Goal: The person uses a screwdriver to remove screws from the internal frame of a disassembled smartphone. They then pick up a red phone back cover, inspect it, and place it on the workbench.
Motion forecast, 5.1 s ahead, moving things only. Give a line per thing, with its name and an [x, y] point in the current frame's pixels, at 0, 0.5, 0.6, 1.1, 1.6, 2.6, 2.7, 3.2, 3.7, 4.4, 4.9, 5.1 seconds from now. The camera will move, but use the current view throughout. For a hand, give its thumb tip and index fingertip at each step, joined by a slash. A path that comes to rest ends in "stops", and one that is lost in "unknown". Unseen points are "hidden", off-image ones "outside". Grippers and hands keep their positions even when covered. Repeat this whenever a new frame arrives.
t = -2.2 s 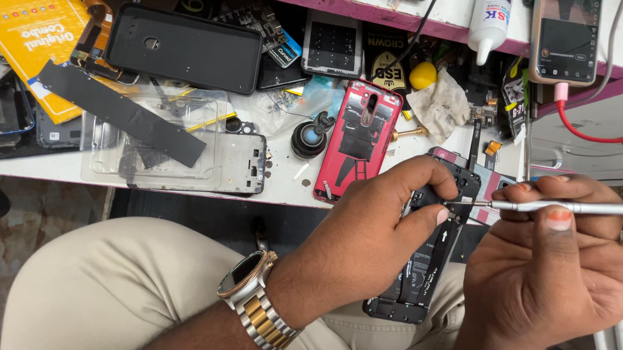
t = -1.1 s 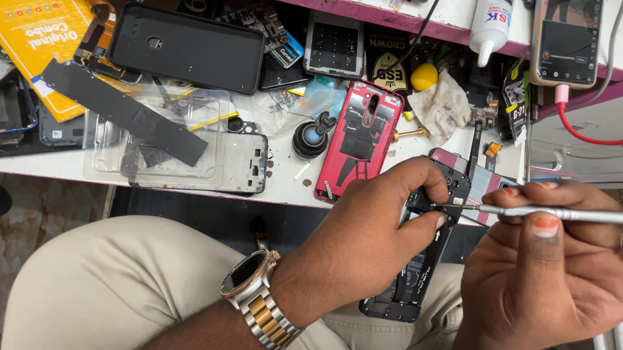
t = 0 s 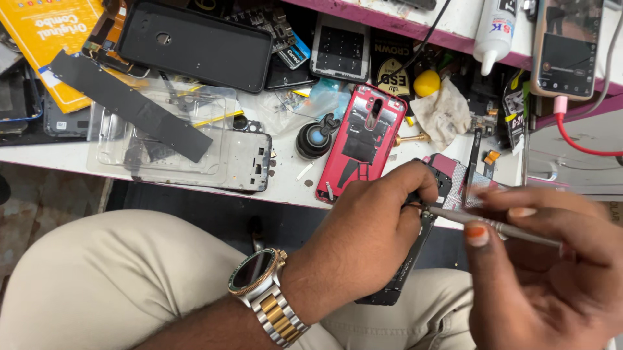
disassembled black smartphone: [413, 238] [419, 242] [418, 241] [428, 242] [454, 242] [400, 140] [396, 124] [393, 137] [433, 230] stops
silver screwdriver with red cap: [494, 227] [504, 225] [500, 224] [508, 212] [622, 82] [529, 189] [513, 183] [475, 180] [559, 205] [544, 205] stops
left hand: [414, 210]/[425, 200] [422, 214]/[431, 201] [420, 212]/[430, 201] [429, 204]/[439, 187] [451, 208]/[460, 187] [390, 96]/[402, 70] [384, 78]/[394, 47] [385, 99]/[399, 86] [451, 209]/[452, 193] [451, 210]/[443, 206] [456, 201]/[447, 198] [453, 203]/[443, 199]
right hand: [484, 226]/[534, 226] [487, 212]/[542, 212] [478, 217]/[535, 207] [484, 208]/[537, 185] outside [531, 192]/[580, 177] [515, 184]/[561, 161] [477, 183]/[509, 156] [573, 207]/outside [557, 206]/[616, 192] [559, 206]/[618, 193] [552, 204]/[619, 191]

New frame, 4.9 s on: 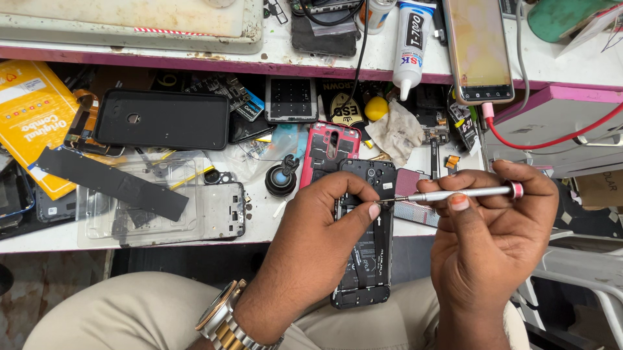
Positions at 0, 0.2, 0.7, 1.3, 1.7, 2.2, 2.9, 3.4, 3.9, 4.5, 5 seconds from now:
disassembled black smartphone: [368, 235] [367, 235] [369, 238] [374, 246] [373, 248] [374, 250] [411, 255] [397, 244] [403, 226] [409, 233] [397, 243]
silver screwdriver with red cap: [454, 194] [455, 194] [478, 209] [458, 208] [460, 202] [462, 201] [467, 249] [454, 225] [448, 228] [457, 229] [452, 219]
left hand: [378, 206]/[374, 205] [377, 208]/[372, 206] [385, 212]/[382, 202] [377, 224]/[388, 219] [374, 225]/[385, 221] [375, 231]/[385, 224] [407, 243]/[402, 206] [393, 211]/[396, 221] [395, 225]/[401, 206] [401, 236]/[407, 220] [390, 219]/[398, 209]
right hand: [460, 193]/[504, 173] [454, 193]/[502, 171] [447, 209]/[549, 189] [431, 206]/[507, 190] [442, 200]/[492, 191] [445, 194]/[490, 188] [468, 202]/[457, 182] [431, 220]/[423, 210] [417, 230]/[421, 207] [421, 238]/[426, 227] [423, 232]/[424, 204]

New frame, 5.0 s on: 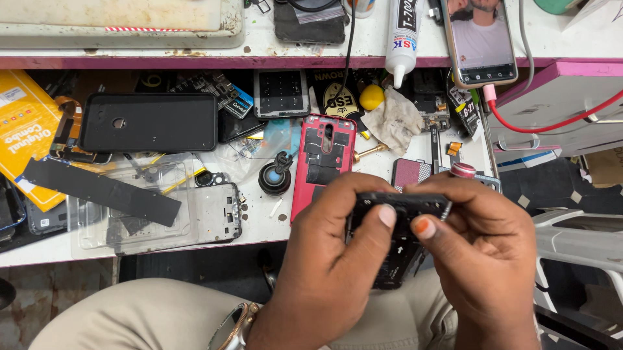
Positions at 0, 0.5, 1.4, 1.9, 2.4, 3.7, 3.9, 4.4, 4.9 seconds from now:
disassembled black smartphone: [397, 238] [389, 242] [307, 196] [304, 199] [318, 214] [360, 234] [360, 236] stops
silver screwdriver with red cap: [456, 209] [434, 211] [407, 176] [404, 177] [428, 171] [472, 190] [473, 191] [500, 200] [478, 195]
left hand: [388, 213]/[397, 202] [391, 221]/[376, 176] [301, 153]/[263, 103] [296, 157]/[311, 145] [327, 176]/[332, 163] [385, 207]/[385, 206] [390, 212]/[386, 205] [387, 214]/[384, 204] [386, 218]/[385, 209]
right hand: [425, 224]/[425, 194] [418, 205]/[413, 183] [411, 186]/[434, 118] [407, 184]/[428, 122] [422, 173]/[462, 113] [454, 188]/[538, 146] [445, 197]/[543, 147] [464, 205]/[577, 184] [452, 202]/[538, 176]

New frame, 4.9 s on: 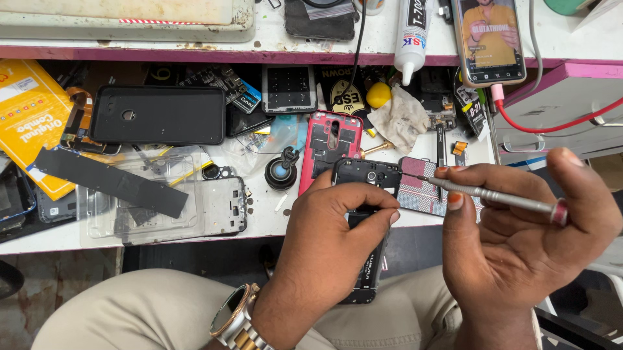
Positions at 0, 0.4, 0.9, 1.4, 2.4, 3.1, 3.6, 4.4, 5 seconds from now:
silver screwdriver with red cap: [485, 194] [474, 192] [465, 188] [455, 185] [515, 207] [498, 199] [513, 219] [500, 209] [468, 193]
left hand: [391, 215]/[390, 207] [389, 220]/[391, 211] [389, 217]/[388, 212] [387, 216]/[386, 211] [404, 208]/[401, 195] [402, 208]/[400, 197] [384, 197]/[372, 132] [373, 195]/[381, 146] [357, 210]/[378, 147]
right hand: [458, 201]/[546, 177] [456, 186]/[501, 175] [447, 180]/[488, 165] [441, 190]/[468, 168] [501, 198]/[596, 162] [470, 199]/[577, 165] [466, 216]/[593, 202] [459, 208]/[565, 197] [450, 185]/[501, 179]

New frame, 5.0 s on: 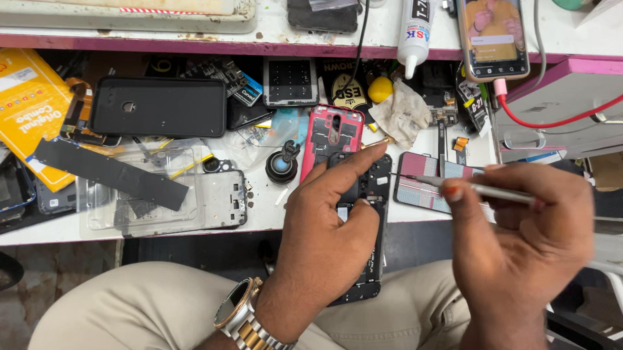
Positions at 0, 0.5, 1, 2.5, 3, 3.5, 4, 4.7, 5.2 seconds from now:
disassembled black smartphone: [366, 227] [365, 229] [366, 231] [390, 203] [387, 203] [388, 203] [391, 205] [225, 109] [236, 124]
silver screwdriver with red cap: [472, 189] [469, 185] [471, 188] [440, 174] [437, 170] [439, 170] [443, 172] [408, 173] [315, 216]
left hand: [360, 205]/[381, 142] [358, 211]/[380, 149] [361, 213]/[384, 153] [379, 205]/[391, 138] [375, 201]/[379, 135] [374, 203]/[381, 137] [377, 207]/[389, 139] [178, 105]/[174, 89] [193, 114]/[195, 100]
right hand: [453, 180]/[505, 175] [457, 190]/[498, 180] [449, 176]/[501, 170] [411, 204]/[399, 182] [412, 198]/[398, 188] [414, 197]/[399, 188] [418, 200]/[400, 187] [393, 184]/[406, 128] [321, 225]/[318, 210]

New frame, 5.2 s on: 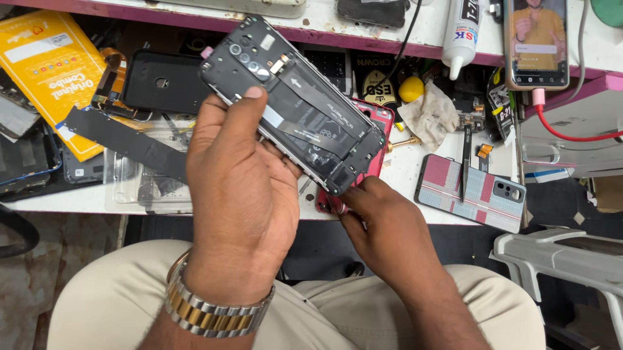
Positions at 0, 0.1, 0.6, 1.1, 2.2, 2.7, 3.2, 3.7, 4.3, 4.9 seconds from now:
disassembled black smartphone: [292, 105] [293, 108] [296, 110] [342, 151] [396, 188] [395, 188] [394, 188] [397, 190] [393, 190] [389, 192]
silver screwdriver with red cap: [340, 206] [336, 205] [354, 204] [476, 198] [468, 207] [461, 205] [459, 197] [454, 194] [440, 197] [465, 183]
small metal bracket: hidden hidden hidden [427, 182] [427, 167] [430, 165] [423, 164] [422, 164] hidden hidden
left hand: [252, 90]/[255, 76] [259, 97]/[256, 80] [262, 101]/[259, 81] [342, 135]/[334, 97] [401, 176]/[401, 134] [398, 175]/[395, 135] [393, 179]/[388, 138] [397, 180]/[393, 137] [404, 177]/[396, 138] [405, 170]/[393, 141]
right hand: [345, 215]/[342, 201] [342, 214]/[340, 201] [359, 209]/[350, 193] [433, 200]/[445, 191] [432, 184]/[437, 171] [430, 185]/[438, 174] [428, 185]/[435, 169] [424, 182]/[434, 170] [419, 180]/[427, 171] [429, 186]/[444, 159]

